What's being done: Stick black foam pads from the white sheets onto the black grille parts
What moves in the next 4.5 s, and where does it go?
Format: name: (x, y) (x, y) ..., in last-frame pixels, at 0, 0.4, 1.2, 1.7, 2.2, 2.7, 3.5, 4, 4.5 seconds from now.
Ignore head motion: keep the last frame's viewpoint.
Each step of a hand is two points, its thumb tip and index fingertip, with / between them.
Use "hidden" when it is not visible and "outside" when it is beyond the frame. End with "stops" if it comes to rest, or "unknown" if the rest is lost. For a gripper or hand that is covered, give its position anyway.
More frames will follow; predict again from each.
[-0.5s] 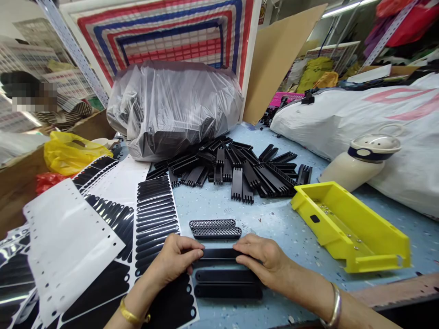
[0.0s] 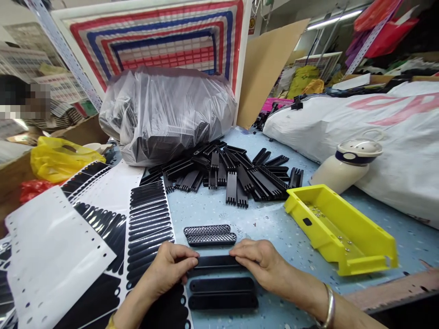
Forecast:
thin black pick tool: hidden hidden (270, 261) (258, 273) (259, 273) (256, 274) (255, 268) (256, 270) (256, 263)
left hand: (200, 261)/(201, 261) (197, 260)/(199, 262) (230, 268)/(232, 272) (230, 270)/(233, 274) (229, 270)/(233, 274) (229, 269)/(233, 275) (231, 269)/(233, 274) (231, 270)/(234, 274) (232, 270)/(237, 271)
right hand: (237, 255)/(228, 266) (254, 254)/(247, 256) (264, 255)/(261, 264) (252, 264)/(251, 280) (250, 262)/(249, 279) (250, 261)/(250, 281) (249, 259)/(249, 279) (249, 261)/(249, 281) (242, 257)/(250, 276)

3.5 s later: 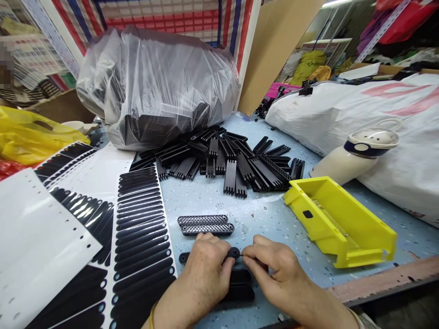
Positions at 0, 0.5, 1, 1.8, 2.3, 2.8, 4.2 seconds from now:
black grille part: (209, 258) (210, 259) (210, 258) (212, 255) (216, 258) (208, 258) (204, 268)
left hand: (227, 260)/(229, 264) (227, 260)/(230, 265) (228, 261)/(233, 262) (232, 259)/(231, 264) (207, 260)/(218, 248) (183, 264)/(190, 257) (174, 272)/(171, 285)
right hand: (248, 252)/(247, 271) (248, 253)/(246, 273) (241, 250)/(248, 268) (239, 248)/(236, 258) (233, 250)/(240, 258) (224, 250)/(240, 260) (242, 249)/(234, 243)

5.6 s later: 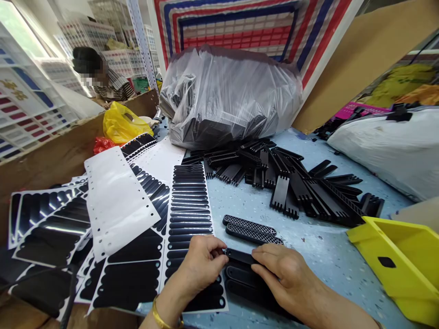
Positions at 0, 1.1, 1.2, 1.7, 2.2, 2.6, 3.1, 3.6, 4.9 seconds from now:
black foam pad: (247, 259) (246, 259) (247, 258) (247, 258) (250, 259) (252, 259) (252, 259) (254, 259) (271, 273)
black grille part: (247, 261) (246, 262) (246, 261) (245, 262) (248, 264) (249, 263) (249, 263) (251, 263) (270, 275)
left hand: (224, 258)/(232, 252) (225, 248)/(229, 258) (225, 247)/(228, 258) (228, 246)/(228, 256) (230, 247)/(230, 262) (229, 247)/(229, 263) (230, 247)/(229, 263) (231, 248)/(229, 262) (252, 253)/(237, 252)
right hand: (259, 260)/(253, 269) (256, 262)/(252, 273) (256, 261)/(253, 274) (256, 263)/(251, 273) (254, 264)/(246, 265) (256, 264)/(244, 261) (259, 266)/(248, 268) (258, 261)/(246, 264) (282, 264)/(282, 282)

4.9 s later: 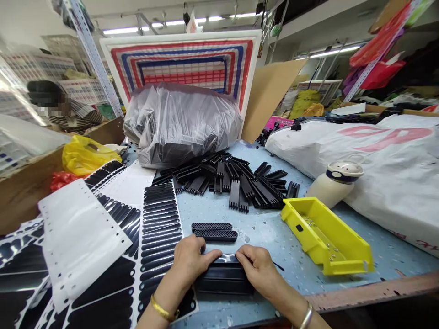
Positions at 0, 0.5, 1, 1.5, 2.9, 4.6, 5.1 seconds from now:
empty white backing sheet: (81, 238) (81, 238) (81, 238) (81, 238) (81, 238) outside hidden
white sheet of black foam pads: (161, 242) (161, 242) (161, 242) (161, 242) (147, 227) (159, 245) (159, 245)

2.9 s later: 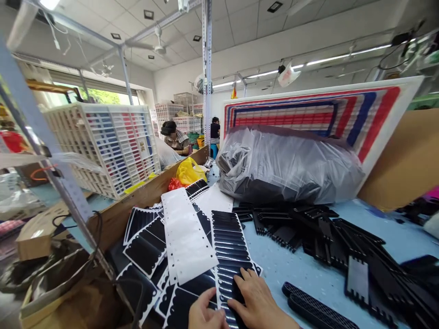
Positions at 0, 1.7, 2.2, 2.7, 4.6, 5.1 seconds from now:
white sheet of black foam pads: (232, 258) (240, 285) (240, 285) (241, 279) (228, 245) (203, 241)

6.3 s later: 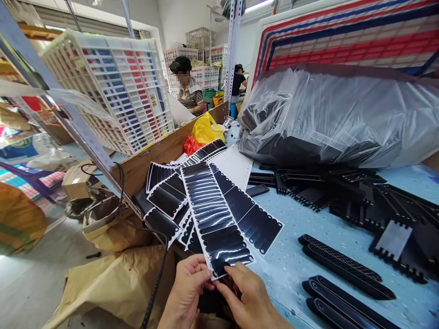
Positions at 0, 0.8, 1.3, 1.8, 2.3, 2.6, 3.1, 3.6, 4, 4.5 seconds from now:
white sheet of black foam pads: (211, 215) (209, 204) (205, 215) stops
black foam pad: (232, 269) (311, 248) (349, 293) outside (388, 318) (376, 312) (360, 279) (359, 293) (354, 289) (352, 288)
black grille part: (348, 272) (348, 272) (348, 272) (348, 272) (348, 272) (348, 272) (353, 279) (355, 295) (353, 292) (351, 292)
left hand: (217, 271)/(216, 263) (210, 252)/(202, 242) (270, 283)/(270, 300) outside/(333, 313) (361, 297)/(340, 286) (349, 286)/(331, 283) (309, 259)/(310, 254) (317, 274)/(320, 267) (319, 273)/(325, 271) (320, 274)/(324, 271)
right hand: (221, 279)/(219, 280) (312, 249)/(306, 252) unknown

